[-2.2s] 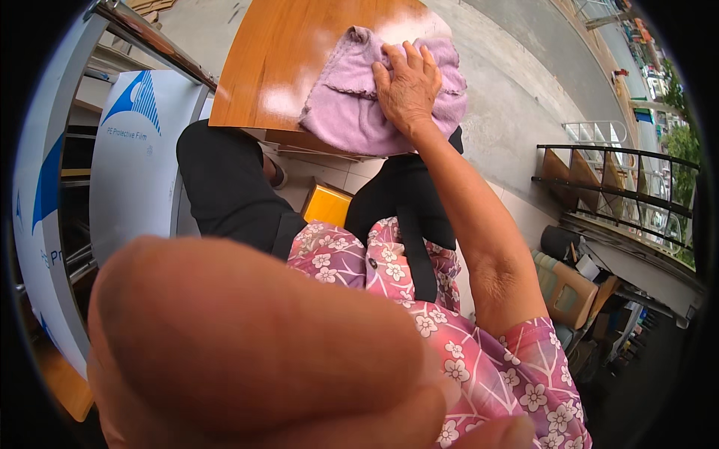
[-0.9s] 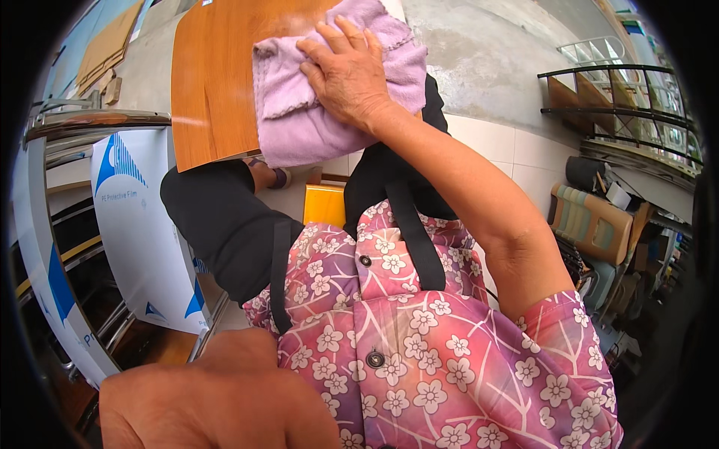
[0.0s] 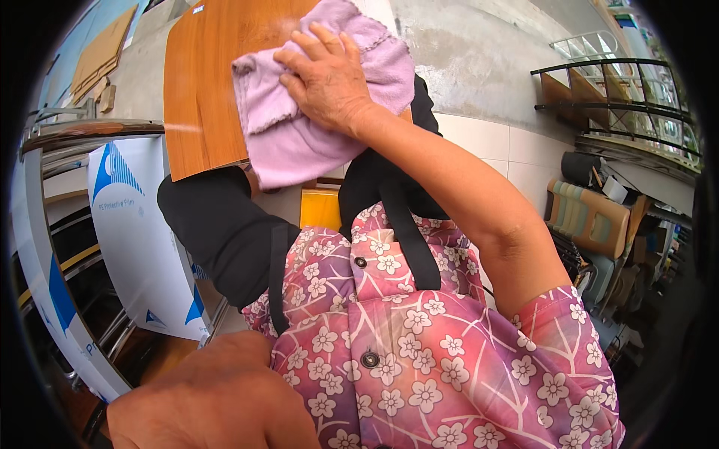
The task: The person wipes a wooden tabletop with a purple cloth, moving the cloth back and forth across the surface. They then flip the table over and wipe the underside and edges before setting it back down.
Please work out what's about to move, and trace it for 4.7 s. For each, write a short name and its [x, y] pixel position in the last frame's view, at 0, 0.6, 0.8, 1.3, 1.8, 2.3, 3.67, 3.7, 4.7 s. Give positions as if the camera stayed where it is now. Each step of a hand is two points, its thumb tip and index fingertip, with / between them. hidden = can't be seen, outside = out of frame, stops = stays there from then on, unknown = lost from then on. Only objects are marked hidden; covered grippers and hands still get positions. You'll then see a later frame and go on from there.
purple cloth: [320, 92] [320, 80] [314, 75] [292, 81] [302, 17] [287, 2] [322, 34] [327, 29] [338, 17]
right hand: [283, 79]/[281, 58] [280, 81]/[272, 63] [278, 53]/[275, 34] [262, 92]/[245, 60] outside outside [311, 3]/outside [311, 4]/outside outside

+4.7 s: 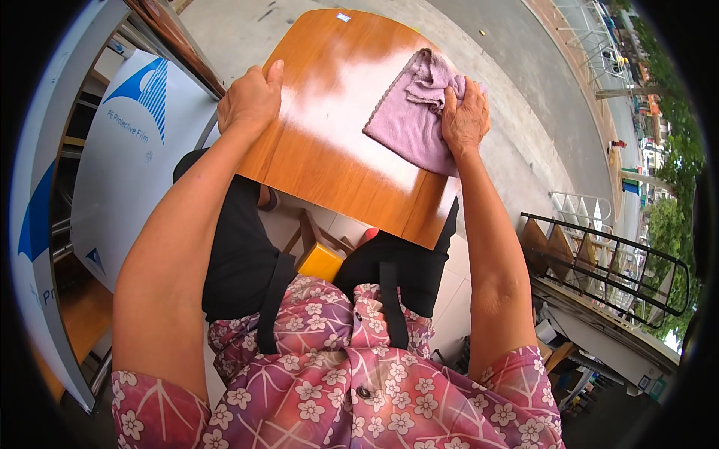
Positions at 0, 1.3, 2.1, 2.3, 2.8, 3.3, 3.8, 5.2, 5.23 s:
purple cloth: [424, 112] [415, 97] [402, 96] [402, 92] [398, 97] [404, 101] [415, 104] [411, 115] [410, 115]
right hand: [445, 90]/[466, 78] [426, 67]/[447, 54] [393, 63]/[414, 44] [396, 61]/[418, 43] [394, 65]/[415, 46] [402, 69]/[422, 50] [422, 74]/[443, 59] [415, 85]/[438, 69] [415, 85]/[438, 69]

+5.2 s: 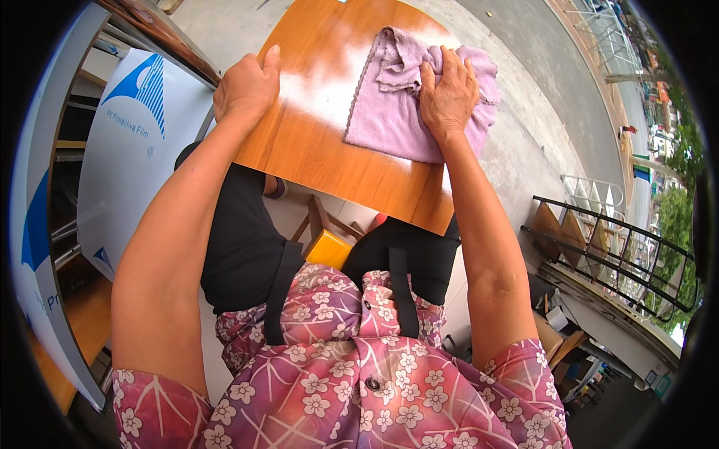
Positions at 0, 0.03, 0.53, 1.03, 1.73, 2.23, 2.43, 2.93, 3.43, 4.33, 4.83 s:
purple cloth: [419, 97] [419, 96] [414, 103] [405, 110] [391, 121] [403, 107] [398, 131] [393, 130] [377, 114] [370, 114] [376, 123]

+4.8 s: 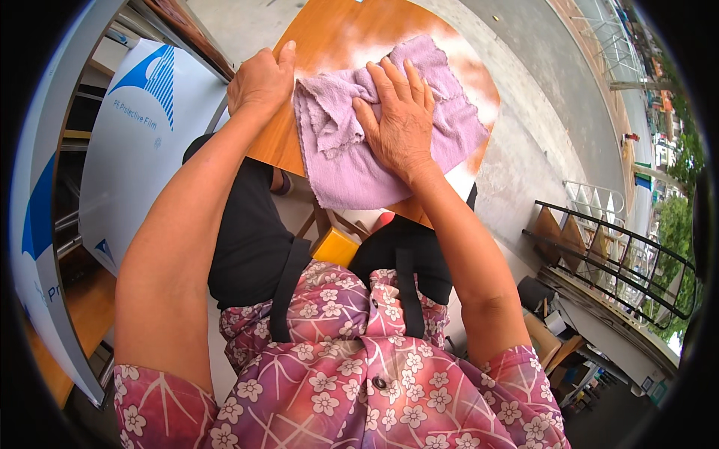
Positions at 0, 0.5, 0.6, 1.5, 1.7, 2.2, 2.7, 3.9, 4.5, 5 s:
purple cloth: [386, 123] [388, 131] [389, 132] [391, 140] [387, 135] [381, 118] [376, 117] stops
right hand: [358, 103]/[375, 68] [358, 116]/[375, 79] [358, 119]/[375, 83] [354, 135]/[368, 96] [350, 127]/[365, 89] [350, 93]/[372, 61] [345, 91]/[368, 59] [339, 94]/[360, 61] stops

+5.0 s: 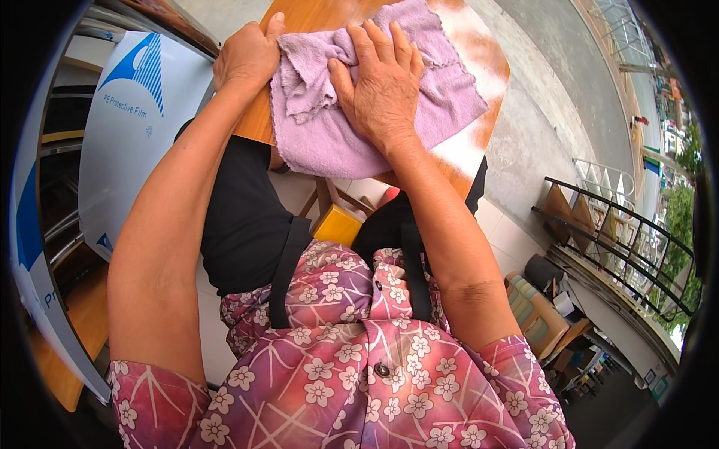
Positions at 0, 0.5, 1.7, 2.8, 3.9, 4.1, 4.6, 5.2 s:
purple cloth: [372, 90] [372, 89] [373, 87] [384, 81] [378, 91] [392, 75] [384, 79] [379, 81]
right hand: [334, 63]/[355, 28] [334, 63]/[354, 28] [334, 64]/[355, 30] [350, 51]/[373, 17] [345, 67]/[361, 28] [357, 47]/[375, 15] [351, 50]/[370, 17] [343, 55]/[363, 21]

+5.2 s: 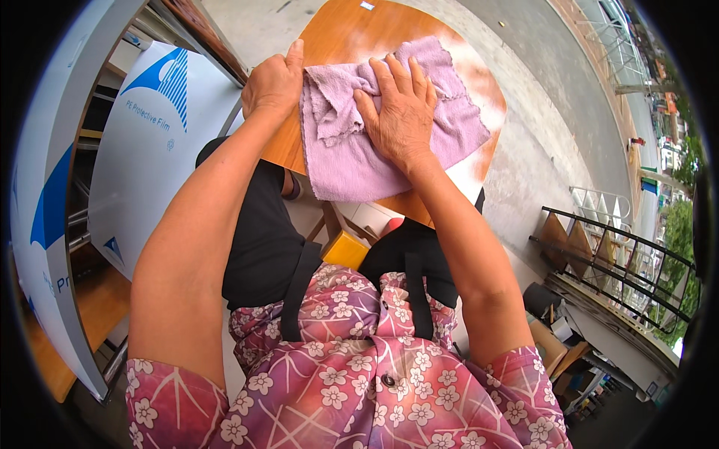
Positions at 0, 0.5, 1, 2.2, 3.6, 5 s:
right hand: [358, 93]/[376, 62] [358, 78]/[378, 50] [354, 84]/[374, 54] unknown

